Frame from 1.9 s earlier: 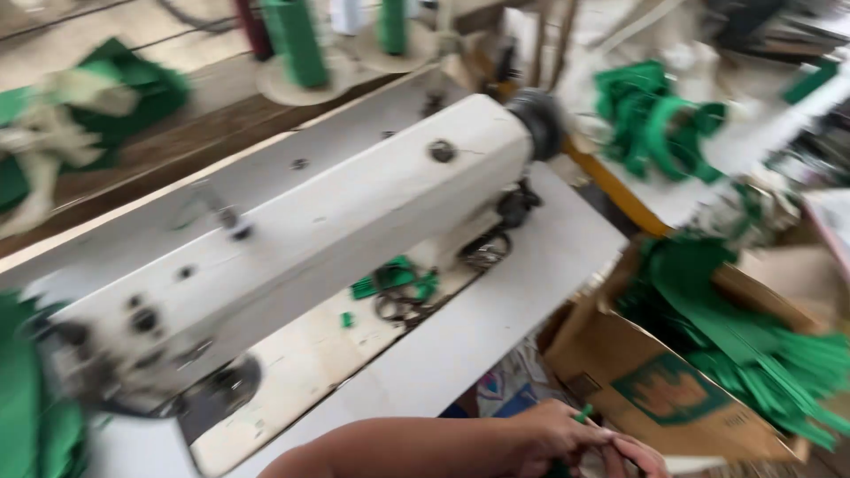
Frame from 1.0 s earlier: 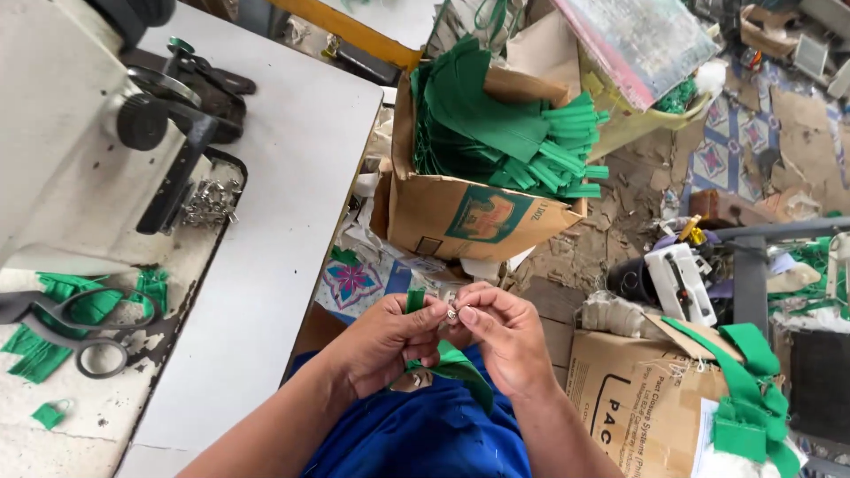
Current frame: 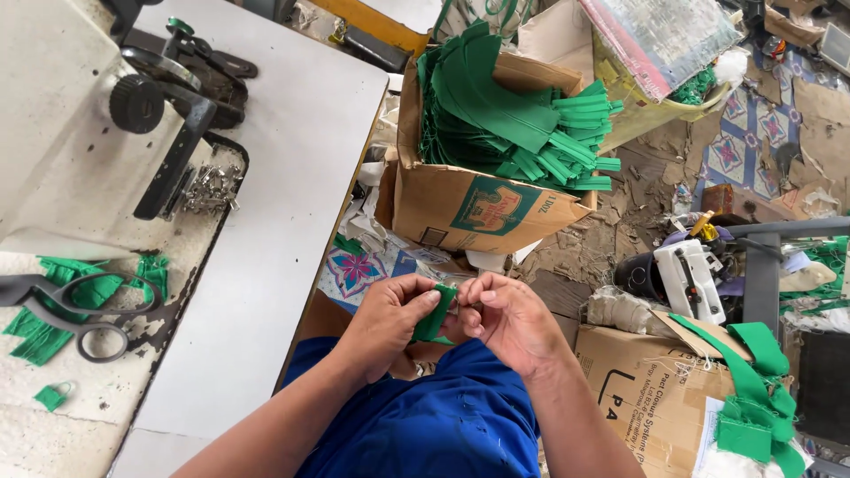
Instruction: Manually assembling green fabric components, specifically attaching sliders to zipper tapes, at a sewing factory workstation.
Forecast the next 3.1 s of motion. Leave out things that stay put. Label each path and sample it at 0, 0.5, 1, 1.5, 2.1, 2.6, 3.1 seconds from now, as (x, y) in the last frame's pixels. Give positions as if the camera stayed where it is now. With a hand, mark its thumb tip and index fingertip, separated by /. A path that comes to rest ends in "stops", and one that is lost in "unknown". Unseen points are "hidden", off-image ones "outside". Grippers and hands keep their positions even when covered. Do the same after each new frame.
green zipper tape with fabric panel: (433, 316) (433, 300) (428, 274) (429, 273) (435, 283) (416, 279) (417, 283)
small metal zipper slider: (458, 297) (459, 285) (460, 272) (461, 260) (443, 278) (441, 266) (438, 277)
left hand: (444, 295)/(454, 293) (429, 289)/(436, 281) (428, 262)/(426, 262) (432, 273)/(432, 269) (444, 278)/(447, 274) (437, 273)/(438, 260) (434, 276)/(439, 268)
right hand: (481, 296)/(473, 296) (442, 286)/(448, 289) (434, 266)/(430, 272) (463, 267)/(455, 248) (447, 278)/(439, 262) (448, 271)/(448, 263) (449, 290)/(439, 280)

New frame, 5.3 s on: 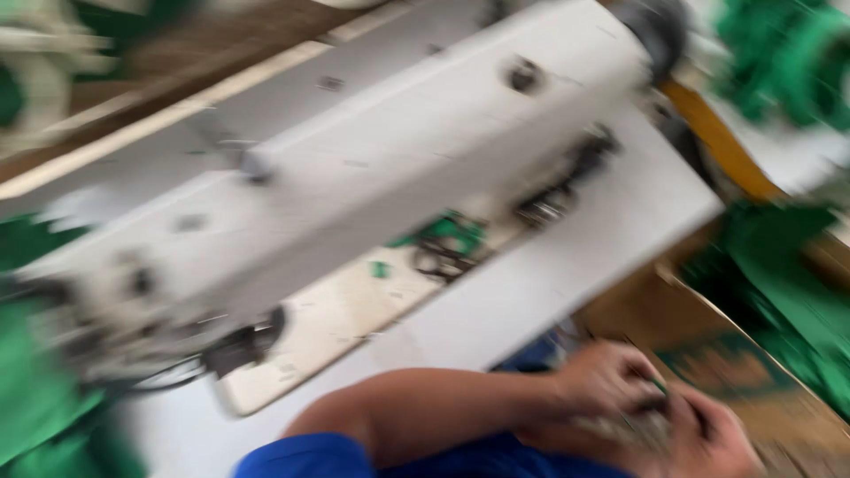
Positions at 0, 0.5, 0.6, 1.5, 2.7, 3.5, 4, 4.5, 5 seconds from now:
green zipper tape with fabric panel: (655, 393) (652, 405) (652, 404) (655, 401) (656, 417) (659, 408) (655, 412) (653, 407) (654, 399)
left hand: (658, 392)/(662, 390) (658, 407)/(660, 397) (658, 406)/(660, 396) (661, 401)/(664, 396) (669, 416)/(669, 410) (667, 405)/(665, 397) (656, 414)/(661, 405) (654, 404)/(657, 391) (654, 401)/(661, 383)
right hand: (679, 393)/(675, 390) (680, 395)/(676, 392) (677, 395)/(673, 392) (674, 394)/(672, 393) (672, 403)/(677, 409) (670, 397)/(679, 407) (670, 403)/(674, 410) stops

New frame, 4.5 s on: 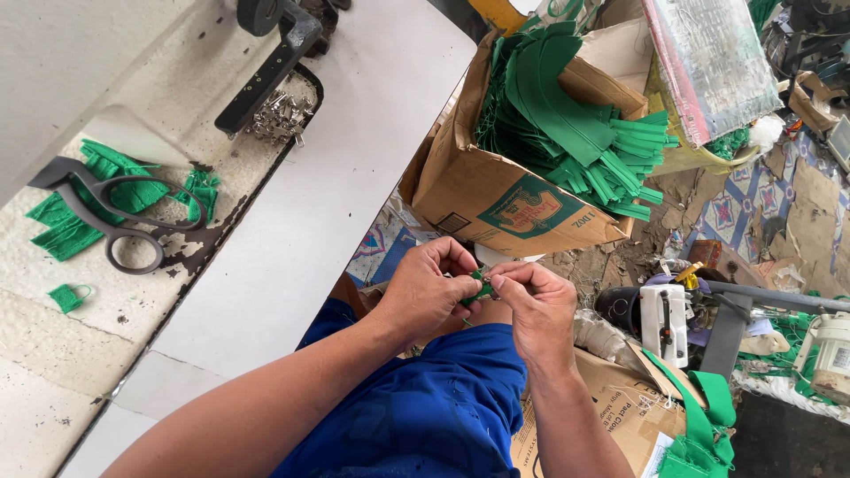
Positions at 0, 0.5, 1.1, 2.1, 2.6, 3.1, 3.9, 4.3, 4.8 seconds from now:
green zipper tape with fabric panel: (478, 289) (477, 282) (471, 276) (422, 257) (493, 294) (499, 298) (492, 290) (487, 293) (490, 301)
small metal zipper slider: (485, 278) (483, 278) (495, 272) (507, 289) (505, 294) (513, 290) (504, 289) (502, 292) (502, 298)
left hand: (478, 288)/(477, 274) (476, 285)/(478, 264) (478, 281)/(481, 253) (498, 298)/(501, 293) (496, 305)/(506, 267) (498, 305)/(505, 264) (498, 300)/(496, 266) (495, 305)/(497, 264) (496, 311)/(497, 268)
right hand: (488, 277)/(495, 282) (484, 277)/(492, 282) (493, 275)/(499, 275) (517, 293)/(513, 295) (513, 295)/(509, 298) (520, 287)/(509, 283) (511, 291)/(509, 282) (510, 291)/(507, 286) (507, 294)/(502, 289)

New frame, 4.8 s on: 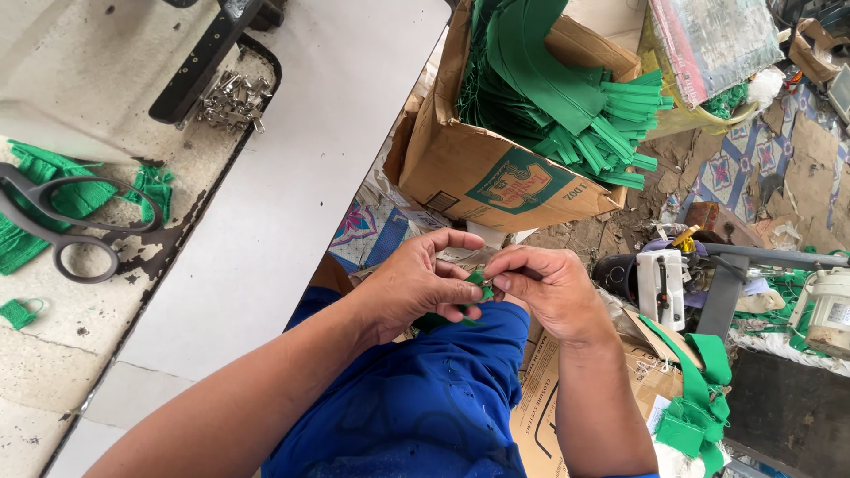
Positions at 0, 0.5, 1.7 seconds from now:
left hand: (482, 296)/(482, 250) (481, 297)/(477, 251) (469, 283)/(472, 238)

